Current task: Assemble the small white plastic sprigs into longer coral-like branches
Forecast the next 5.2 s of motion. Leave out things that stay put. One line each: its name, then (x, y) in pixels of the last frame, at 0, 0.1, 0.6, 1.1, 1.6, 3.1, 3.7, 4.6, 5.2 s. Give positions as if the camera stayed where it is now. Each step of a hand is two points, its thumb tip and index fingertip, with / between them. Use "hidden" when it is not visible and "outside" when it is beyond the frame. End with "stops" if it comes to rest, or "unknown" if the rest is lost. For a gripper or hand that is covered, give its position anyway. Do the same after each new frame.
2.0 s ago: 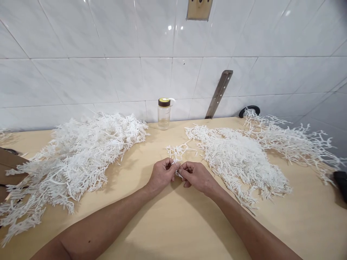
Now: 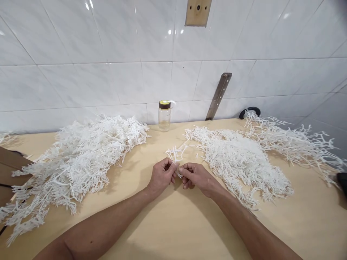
thin white plastic branch: (177, 154) (177, 154) (176, 155) (176, 155) (175, 153) (176, 152) (179, 154) (172, 155) (176, 145)
left hand: (180, 163)/(175, 170) (180, 163)/(175, 170) (180, 164)/(175, 171) (180, 165)/(175, 171) (178, 161)/(174, 168) (179, 161)/(176, 167) (182, 169)/(179, 174) (179, 176)/(183, 181) (184, 174)/(187, 179)
right hand: (178, 168)/(181, 175) (177, 170)/(180, 177) (179, 174)/(181, 177) (177, 171)/(180, 174) (181, 169)/(183, 172) (180, 172)/(181, 175) (199, 157)/(199, 160) (178, 162)/(177, 159) (184, 158)/(183, 158)

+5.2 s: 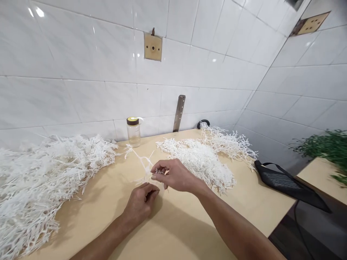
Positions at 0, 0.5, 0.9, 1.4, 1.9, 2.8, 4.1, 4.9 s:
thin white plastic branch: (144, 163) (225, 136) hidden hidden hidden hidden hidden hidden
leafy white plastic sprig: hidden hidden hidden hidden hidden hidden (69, 127) (148, 185)
left hand: (155, 191)/(159, 196) (158, 191)/(160, 195) (154, 194)/(162, 194) (151, 198)/(156, 201) (151, 197)/(156, 201) (152, 196)/(156, 199) (74, 126)/(71, 128) (151, 239)/(159, 213)
right hand: (152, 175)/(152, 175) (221, 137)/(225, 133) (158, 175)/(156, 174) (151, 179)/(150, 181) (150, 179)/(150, 182) (151, 178)/(150, 181) (149, 180)/(149, 187) (157, 172)/(155, 175)

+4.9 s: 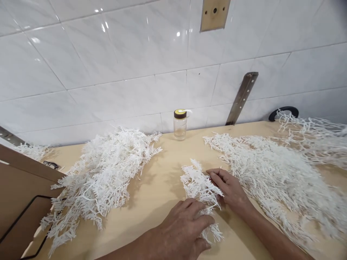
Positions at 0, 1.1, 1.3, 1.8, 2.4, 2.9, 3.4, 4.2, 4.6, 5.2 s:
leafy white plastic sprig: (201, 186) (233, 153) (219, 161) (204, 177) (224, 189) (223, 210) (212, 203) (215, 208) (216, 205) (206, 188)
leafy white plastic sprig: (210, 225) (162, 180) (166, 170) (159, 156) (159, 164) stops
left hand: (209, 248)/(219, 224) (171, 195)/(174, 193) (164, 183)/(171, 175) (179, 172)/(181, 165) (196, 180)/(206, 173) (223, 193)/(216, 194) (209, 183)/(206, 190) (216, 192)/(212, 195) (213, 187)/(218, 189) (210, 171)/(201, 176)
right hand: (210, 173)/(206, 174) (239, 161)/(240, 164) (228, 168)/(228, 168) (216, 177)/(213, 177) (235, 176)/(228, 176) (238, 170)/(232, 168) (227, 171)/(218, 162) (220, 172)/(217, 170) (224, 170)/(221, 167) (222, 170)/(212, 172)

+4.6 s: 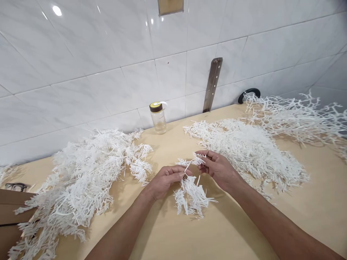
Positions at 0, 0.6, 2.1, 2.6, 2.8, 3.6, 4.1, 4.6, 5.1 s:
leafy white plastic sprig: (192, 190) (182, 177) (176, 181) (184, 180) (184, 176) (183, 174) (180, 161) (180, 161) (179, 169)
left hand: (187, 174)/(193, 176) (183, 160)/(178, 166) (183, 164)/(178, 175) (186, 171)/(188, 168) (188, 169)/(186, 167) (183, 166)/(177, 167) (169, 159)/(167, 158) (167, 156)/(163, 158) (175, 158)/(171, 162)
right hand: (197, 157)/(196, 154) (195, 157)/(189, 160) (197, 160)/(198, 163) (203, 151)/(204, 152) (198, 160)/(198, 147) (189, 180)/(189, 178) (197, 161)/(198, 163) (196, 167)/(199, 169) (204, 159)/(201, 156)

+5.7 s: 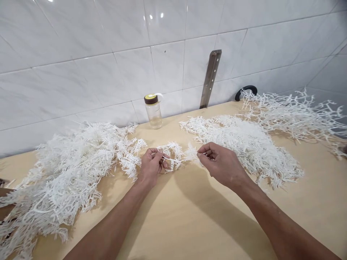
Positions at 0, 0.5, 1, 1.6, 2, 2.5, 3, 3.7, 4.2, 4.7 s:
leafy white plastic sprig: (178, 155) (179, 161) (180, 163) (174, 154) (174, 154) (176, 154) (177, 155) (181, 156) (180, 158) (180, 159)
left hand: (165, 149)/(160, 152) (168, 155)/(161, 151) (168, 158)/(164, 153) (191, 174)/(189, 172) (183, 161)/(176, 172) (186, 164)/(179, 172) (186, 168)/(181, 173) (187, 165)/(186, 165) (186, 168)/(182, 171) (184, 166)/(185, 166)
right hand: (200, 156)/(198, 156) (201, 175)/(207, 182) (199, 183)/(215, 190) (192, 176)/(203, 189) (181, 172)/(188, 184) (202, 154)/(202, 162) (194, 165)/(198, 170) (189, 164)/(195, 171) (187, 164)/(193, 171) (188, 162)/(193, 171)

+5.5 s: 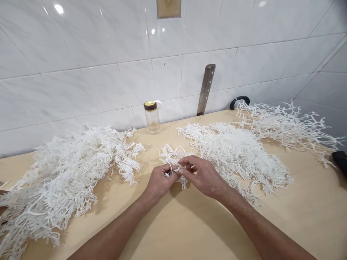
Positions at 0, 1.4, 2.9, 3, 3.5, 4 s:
left hand: (182, 172)/(182, 174) (178, 165)/(173, 171) (180, 166)/(174, 174) (180, 166)/(172, 175) (176, 168)/(173, 175) (177, 168)/(176, 174)
right hand: (182, 170)/(179, 167) (184, 170)/(177, 168) (182, 160)/(182, 170) (182, 160)/(181, 170) (183, 169)/(181, 168) (183, 169)/(184, 175)

